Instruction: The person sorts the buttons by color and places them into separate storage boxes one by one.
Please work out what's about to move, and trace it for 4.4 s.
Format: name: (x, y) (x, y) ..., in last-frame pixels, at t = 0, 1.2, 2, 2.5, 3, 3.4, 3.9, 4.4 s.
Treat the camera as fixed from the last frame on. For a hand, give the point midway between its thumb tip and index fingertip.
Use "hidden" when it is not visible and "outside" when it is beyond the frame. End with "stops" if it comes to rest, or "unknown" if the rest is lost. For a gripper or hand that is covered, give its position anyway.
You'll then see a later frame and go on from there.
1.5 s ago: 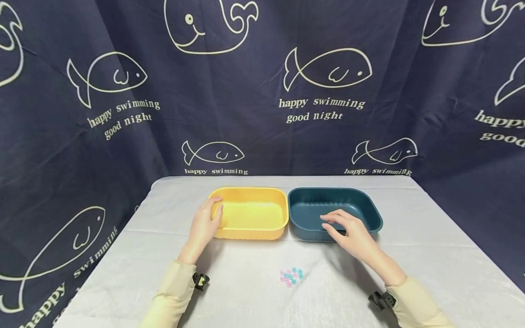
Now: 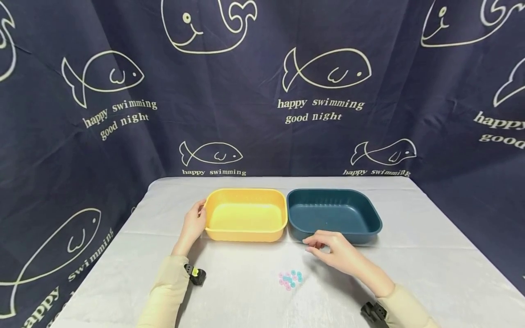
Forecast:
small blue button: (299, 273) (299, 273) (299, 273) (300, 275) (301, 275) (302, 276) (304, 269) (299, 257)
right hand: (310, 248) (306, 266) (304, 275) (306, 275) (307, 275) (309, 274) (312, 268) (306, 256)

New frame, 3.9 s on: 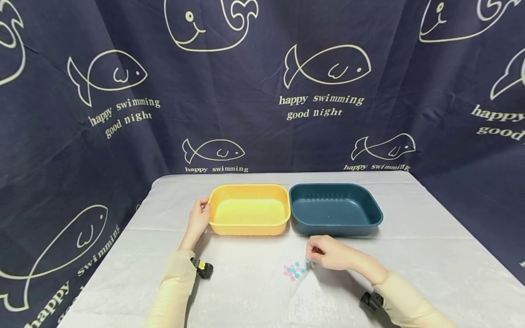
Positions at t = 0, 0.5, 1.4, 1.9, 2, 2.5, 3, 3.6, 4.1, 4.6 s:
small blue button: (308, 261) (303, 249) (289, 224) (282, 218) (280, 217) (271, 213) (262, 210) (260, 208) stops
right hand: (316, 259) (310, 248) (297, 224) (288, 219) (286, 218) (276, 213) (270, 211) (268, 208) stops

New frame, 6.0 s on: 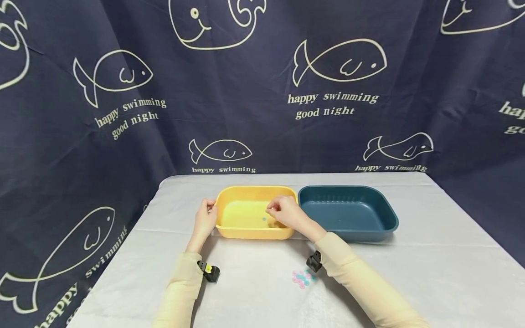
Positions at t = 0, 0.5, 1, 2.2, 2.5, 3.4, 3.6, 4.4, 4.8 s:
right hand: (272, 212) (274, 218) (282, 225) (294, 245) (297, 251) (310, 258) (311, 259) (312, 269) (311, 271)

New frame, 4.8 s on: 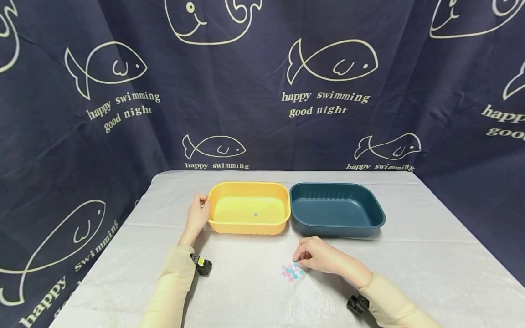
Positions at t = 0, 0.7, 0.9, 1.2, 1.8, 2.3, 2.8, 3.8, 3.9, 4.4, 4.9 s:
small blue button: (296, 264) (297, 266) (297, 266) (297, 265) (296, 257) (290, 243) (284, 236) (276, 221) (274, 218) (270, 214) (267, 212)
right hand: (301, 265) (303, 267) (303, 266) (304, 264) (303, 256) (296, 244) (290, 237) (282, 220) (280, 217) (276, 213) (273, 212)

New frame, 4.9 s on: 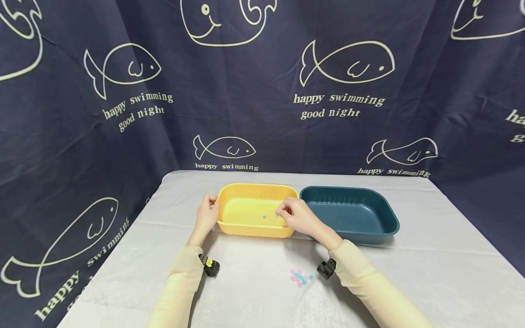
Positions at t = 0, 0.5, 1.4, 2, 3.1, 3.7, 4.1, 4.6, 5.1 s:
right hand: (283, 215) (280, 214) (279, 212) (277, 211) (277, 210) (280, 215) (288, 218) (295, 225) (300, 235)

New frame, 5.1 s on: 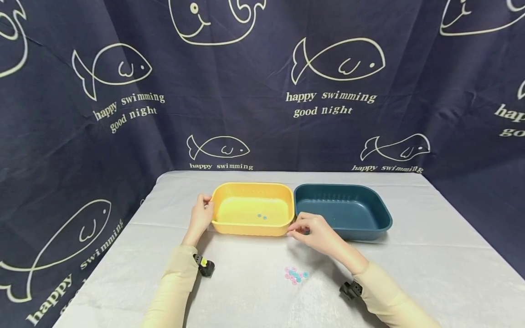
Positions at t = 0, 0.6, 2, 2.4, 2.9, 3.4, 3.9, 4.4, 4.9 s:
small blue button: (306, 275) (306, 275) (306, 275) (306, 275) (306, 276) (307, 276) (308, 274) (304, 263) (296, 247)
right hand: (293, 233) (299, 247) (308, 271) (310, 276) (311, 277) (312, 275) (313, 272) (310, 262) (302, 247)

